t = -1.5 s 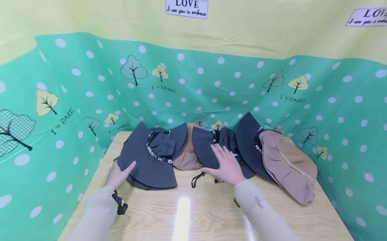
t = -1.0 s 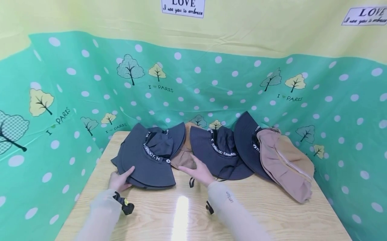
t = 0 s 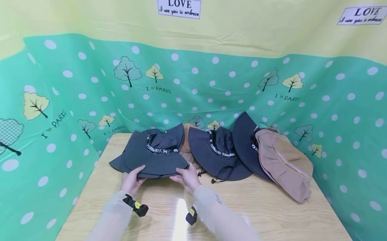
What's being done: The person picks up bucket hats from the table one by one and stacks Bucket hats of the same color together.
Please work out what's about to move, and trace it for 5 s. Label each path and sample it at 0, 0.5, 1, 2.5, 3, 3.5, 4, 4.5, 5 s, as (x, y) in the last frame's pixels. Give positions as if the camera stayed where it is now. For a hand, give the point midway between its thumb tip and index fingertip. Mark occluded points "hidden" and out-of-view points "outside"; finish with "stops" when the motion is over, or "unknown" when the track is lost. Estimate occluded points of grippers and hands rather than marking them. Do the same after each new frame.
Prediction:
dark gray bucket hat with lettered band: (156, 155) (158, 156) (159, 161) (170, 175) (173, 184) (174, 198) (175, 202) stops
left hand: (136, 165) (122, 162) (118, 154) (124, 169) (127, 180) (128, 194) (129, 202) (128, 201) (126, 204)
right hand: (177, 166) (179, 164) (191, 164) (208, 169) (214, 179) (216, 191) (215, 194) (214, 195) (212, 197)

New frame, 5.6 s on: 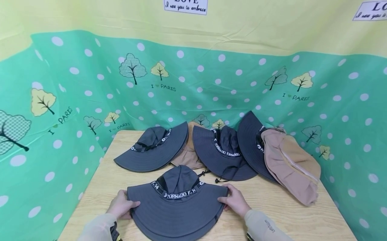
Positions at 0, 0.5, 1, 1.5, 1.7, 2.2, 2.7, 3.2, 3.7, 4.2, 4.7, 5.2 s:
dark gray bucket hat with lettered band and strap: (154, 148) (154, 148) (154, 148) (154, 148) (154, 148) (153, 145) (152, 144) (148, 141) (160, 138) (173, 148) (181, 153) (181, 159)
left hand: (129, 201) (129, 201) (130, 188) (125, 167) (127, 166) (127, 163) (122, 161) (119, 157) (127, 155) (139, 157) (141, 157) (133, 148)
right hand: (217, 195) (217, 195) (217, 193) (217, 195) (217, 195) (217, 194) (217, 194) (215, 182) (206, 164) (212, 152) (220, 154) (222, 157)

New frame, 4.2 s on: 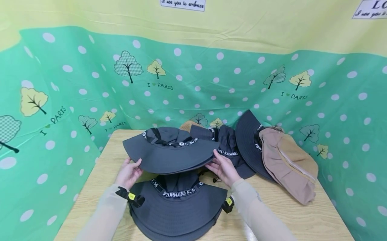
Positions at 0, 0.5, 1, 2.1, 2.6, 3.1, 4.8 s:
dark gray bucket hat with lettered band and strap: (169, 150) (177, 154) (176, 160) (177, 193) (178, 200) (179, 202) (166, 201)
left hand: (135, 157) (137, 157) (129, 149) (127, 175) (127, 184) (128, 188) (111, 186)
right hand: (210, 152) (218, 154) (220, 157) (223, 188) (222, 197) (221, 199) (212, 195)

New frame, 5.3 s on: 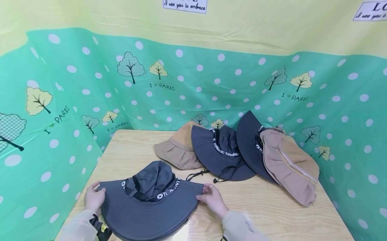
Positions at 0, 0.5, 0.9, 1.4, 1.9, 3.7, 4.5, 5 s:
pinkish-tan bucket hat with straw crown: (291, 164) (291, 164) (291, 164) (291, 164) (291, 164) (269, 166) (245, 172) (248, 175)
right hand: (197, 194) (202, 192) (229, 177) (279, 175) (311, 189) (283, 177) (265, 185) (273, 189)

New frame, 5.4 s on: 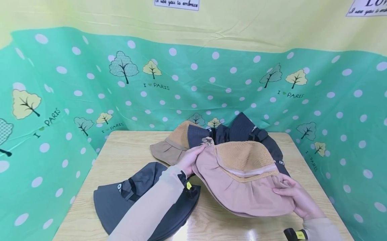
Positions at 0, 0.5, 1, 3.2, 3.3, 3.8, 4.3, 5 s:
pinkish-tan bucket hat with straw crown: (244, 177) (249, 179) (258, 189) (251, 205) stops
left hand: (205, 145) (213, 154) (220, 176) (211, 196) (211, 196) (208, 186) (173, 148) (156, 147)
right hand: (274, 190) (279, 182) (292, 189) (284, 208) stops

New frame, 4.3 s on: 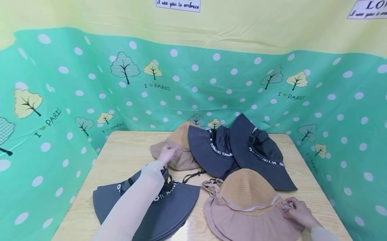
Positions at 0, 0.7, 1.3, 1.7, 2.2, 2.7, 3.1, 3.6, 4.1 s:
tan bucket hat with straw crown: (177, 147) (177, 147) (176, 146) (174, 145) (167, 143) (157, 139) (147, 130) (163, 129) (180, 139)
left hand: (173, 148) (156, 148) (159, 145) (156, 144) (147, 141) (133, 136) (126, 128) (140, 126) (156, 137)

